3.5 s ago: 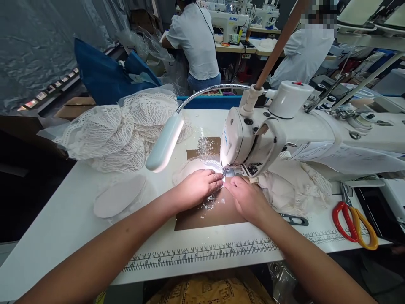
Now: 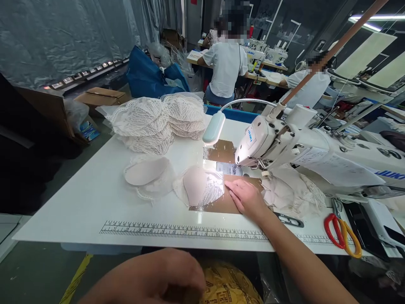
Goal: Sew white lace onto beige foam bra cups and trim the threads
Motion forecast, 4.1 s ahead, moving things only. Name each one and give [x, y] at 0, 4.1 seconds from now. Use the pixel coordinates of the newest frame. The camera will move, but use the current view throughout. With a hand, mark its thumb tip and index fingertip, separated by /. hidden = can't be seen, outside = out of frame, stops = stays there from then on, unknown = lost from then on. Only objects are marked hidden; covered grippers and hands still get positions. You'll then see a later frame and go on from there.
left hand: outside/[213, 300] [222, 258]/[225, 250]
right hand: [232, 191]/[224, 184] [256, 227]/[251, 220]

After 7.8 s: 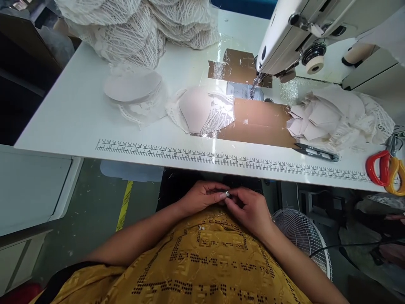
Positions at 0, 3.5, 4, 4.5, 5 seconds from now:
beige foam bra cup with white lace: [202, 111] [202, 111] [202, 111] [198, 112] [220, 125]
right hand: [228, 199]/[227, 197] [266, 161]/[261, 155] [265, 160]/[259, 156] [206, 142]/[201, 119] [237, 157]/[228, 140]

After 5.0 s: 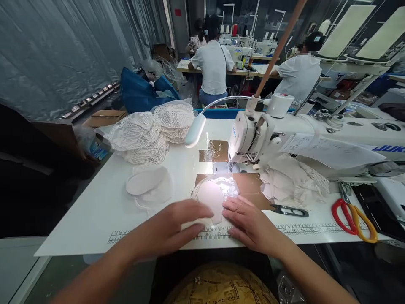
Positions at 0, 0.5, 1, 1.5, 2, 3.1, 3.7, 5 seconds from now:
beige foam bra cup with white lace: [214, 197] [220, 199] [216, 194] [217, 188] [217, 188] [210, 183] [212, 183] [210, 171]
left hand: [202, 223]/[216, 214] [229, 187]/[233, 182] [229, 179]/[232, 172] [225, 179]/[233, 175] [226, 181]/[223, 186] [223, 192]/[234, 190] [224, 188]/[231, 181] [223, 177]/[231, 175]
right hand: [230, 231]/[221, 215] [241, 189]/[234, 186] [241, 182]/[233, 179] [243, 181]/[234, 177] [246, 186]/[237, 181] [248, 194]/[236, 192] [246, 193]/[235, 192] [242, 184]/[232, 182]

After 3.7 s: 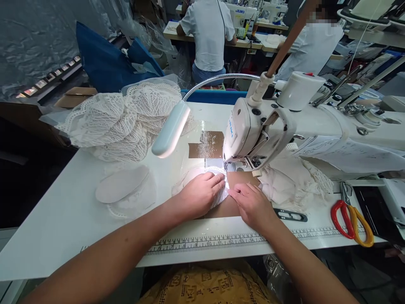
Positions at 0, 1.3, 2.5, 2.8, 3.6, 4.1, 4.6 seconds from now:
beige foam bra cup with white lace: [204, 183] [201, 169] [202, 168] [206, 185] [208, 184] [207, 175] [207, 171]
left hand: [217, 193]/[225, 183] [216, 180]/[225, 176] [211, 171]/[218, 165] [216, 181]/[213, 182] [217, 181]/[224, 173] stops
right hand: [242, 198]/[229, 196] [237, 187]/[227, 183] [237, 181]/[224, 174] [238, 181]/[227, 176] [235, 183]/[225, 174] [236, 182]/[225, 176] [237, 183]/[224, 177]

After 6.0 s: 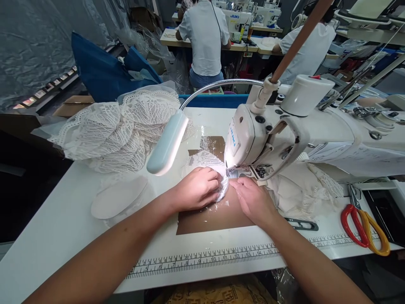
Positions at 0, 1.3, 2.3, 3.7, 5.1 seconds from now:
left hand: [220, 193]/[219, 190] [220, 193]/[218, 194] [218, 194]/[226, 186] [212, 190]/[220, 191] [226, 191]/[222, 194]
right hand: [241, 190]/[229, 184] [241, 195]/[226, 192] [244, 196]/[229, 188] [230, 188]/[228, 192] [232, 202]/[226, 201]

